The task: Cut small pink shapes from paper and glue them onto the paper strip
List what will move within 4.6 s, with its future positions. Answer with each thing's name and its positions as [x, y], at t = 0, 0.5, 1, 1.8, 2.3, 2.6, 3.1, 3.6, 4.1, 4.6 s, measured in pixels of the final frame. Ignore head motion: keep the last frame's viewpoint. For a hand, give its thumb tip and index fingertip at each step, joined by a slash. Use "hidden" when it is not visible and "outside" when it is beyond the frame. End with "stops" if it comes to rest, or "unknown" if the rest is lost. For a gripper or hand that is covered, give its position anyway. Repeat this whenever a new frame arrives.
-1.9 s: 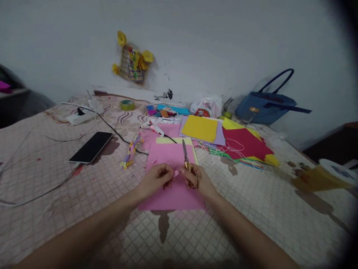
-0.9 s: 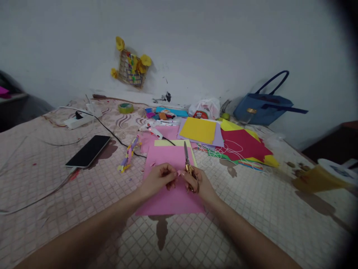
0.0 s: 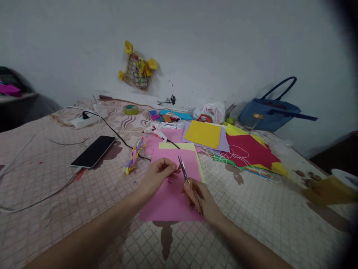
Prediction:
gold-handled scissors: [187, 182] [185, 183] [186, 183] [185, 182] [185, 182] [185, 181] [191, 175] [189, 176] [186, 181] [185, 181]

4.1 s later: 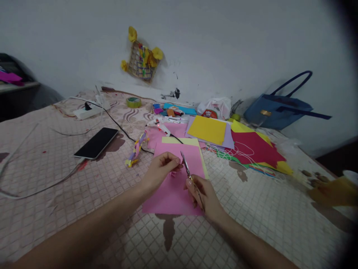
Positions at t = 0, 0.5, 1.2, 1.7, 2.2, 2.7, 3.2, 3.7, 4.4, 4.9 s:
gold-handled scissors: [190, 176] [189, 175] [188, 175] [188, 175] [200, 166] [195, 166] [200, 166] [192, 173] [189, 177] [189, 177]
small pink paper piece: [181, 161] [181, 161] [181, 162] [181, 161] [189, 174] [190, 180] [189, 178] [182, 164] [180, 161] [180, 161]
left hand: [180, 160]/[179, 163] [180, 161]/[179, 164] [180, 162]/[180, 164] [180, 161]/[179, 164] [189, 174]/[186, 178] [190, 179]/[194, 178] [191, 180]/[188, 180] [182, 163]/[181, 167] [181, 160]/[179, 163] [181, 160]/[180, 163]
right hand: [185, 181]/[186, 191] [185, 181]/[186, 191] [186, 182]/[187, 191] [185, 182]/[187, 192] [190, 174]/[192, 178] [192, 177]/[196, 182] [190, 178]/[194, 181] [190, 178]/[189, 188] [185, 183]/[187, 193] [184, 183]/[187, 193]

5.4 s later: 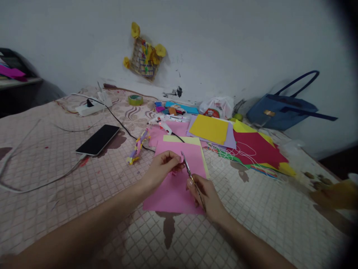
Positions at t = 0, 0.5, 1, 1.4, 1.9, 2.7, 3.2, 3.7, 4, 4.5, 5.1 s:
gold-handled scissors: [190, 175] [190, 175] [190, 176] [198, 168] [197, 167] [200, 165] [191, 174] stops
small pink paper piece: [182, 159] [182, 159] [181, 158] [183, 164] [188, 182] [187, 168] [181, 158] stops
left hand: [183, 159]/[181, 162] [182, 158]/[180, 162] [181, 158]/[179, 161] [185, 164]/[182, 167] [191, 182]/[188, 184] [188, 169]/[186, 172] [181, 158]/[178, 159] stops
right hand: [186, 181]/[188, 191] [187, 182]/[190, 192] [186, 183]/[191, 194] [194, 172]/[192, 183] [189, 181]/[193, 183] [194, 172]/[193, 180] [188, 179]/[190, 190] [188, 179]/[190, 190] [187, 180]/[190, 191] [187, 181]/[191, 192] [187, 182]/[194, 192]

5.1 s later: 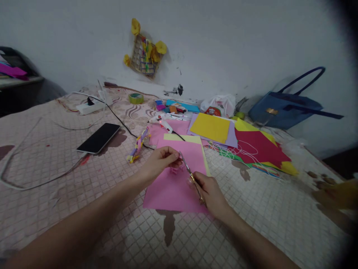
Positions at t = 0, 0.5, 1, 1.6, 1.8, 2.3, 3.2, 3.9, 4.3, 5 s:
small pink paper piece: [180, 155] [181, 156] [181, 156] [181, 155] [180, 155] [181, 155] [180, 155] [177, 155] [174, 158] [169, 164]
left hand: [180, 155]/[178, 158] [182, 157]/[180, 160] [181, 156]/[179, 159] [181, 156]/[179, 158] [181, 156]/[179, 158] [182, 157]/[180, 159] [179, 155]/[178, 157] [177, 156]/[176, 157] [175, 157]/[173, 158] [170, 165]/[170, 165]
right hand: [187, 180]/[195, 190] [188, 179]/[193, 190] [187, 179]/[193, 190] [188, 179]/[194, 191] [187, 181]/[195, 191] [187, 179]/[193, 190] [187, 181]/[191, 191] [187, 182]/[192, 193] [187, 183]/[191, 196] [191, 188]/[194, 201]

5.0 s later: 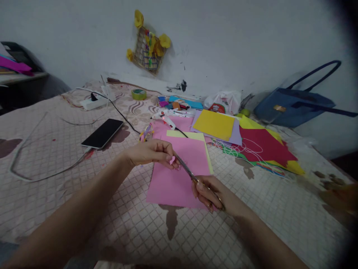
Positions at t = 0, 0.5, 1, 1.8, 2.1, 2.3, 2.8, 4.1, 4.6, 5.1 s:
gold-handled scissors: [192, 176] [193, 180] [193, 181] [201, 167] [203, 161] [206, 160] [204, 160] [193, 169] stops
small pink paper piece: [172, 160] [171, 164] [170, 166] [180, 160] [193, 167] [195, 167] [197, 171] [186, 155] stops
left hand: [173, 161]/[173, 161] [172, 167]/[172, 166] [173, 168]/[171, 167] [181, 161]/[180, 161] [195, 167]/[192, 169] [195, 168]/[193, 170] [196, 170]/[194, 171] [187, 155]/[184, 159] [187, 155]/[184, 158] [185, 153]/[183, 156]
right hand: [194, 184]/[197, 197] [195, 185]/[200, 198] [194, 187]/[201, 199] [196, 173]/[196, 181] [190, 176]/[194, 174] [195, 172]/[197, 176] [196, 175]/[200, 177] [188, 177]/[192, 186] [190, 177]/[193, 187] [189, 178]/[194, 188]

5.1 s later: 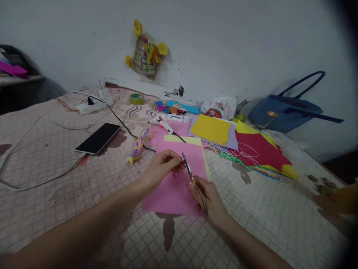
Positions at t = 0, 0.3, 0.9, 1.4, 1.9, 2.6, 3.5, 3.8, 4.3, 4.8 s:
gold-handled scissors: [191, 176] [193, 176] [193, 177] [193, 176] [193, 177] [193, 177] [200, 168] stops
left hand: [183, 159]/[181, 162] [182, 158]/[180, 161] [182, 159]/[179, 162] [182, 159]/[179, 162] [183, 160]/[179, 162] [183, 160]/[179, 162] [166, 162]/[165, 165] [162, 160]/[165, 160] [162, 177]/[167, 177] [174, 173]/[177, 174]
right hand: [187, 185]/[192, 195] [190, 182]/[190, 193] [190, 183]/[194, 195] [191, 183]/[195, 195] [191, 183]/[196, 196] [190, 184]/[193, 194] [199, 171]/[199, 185] stops

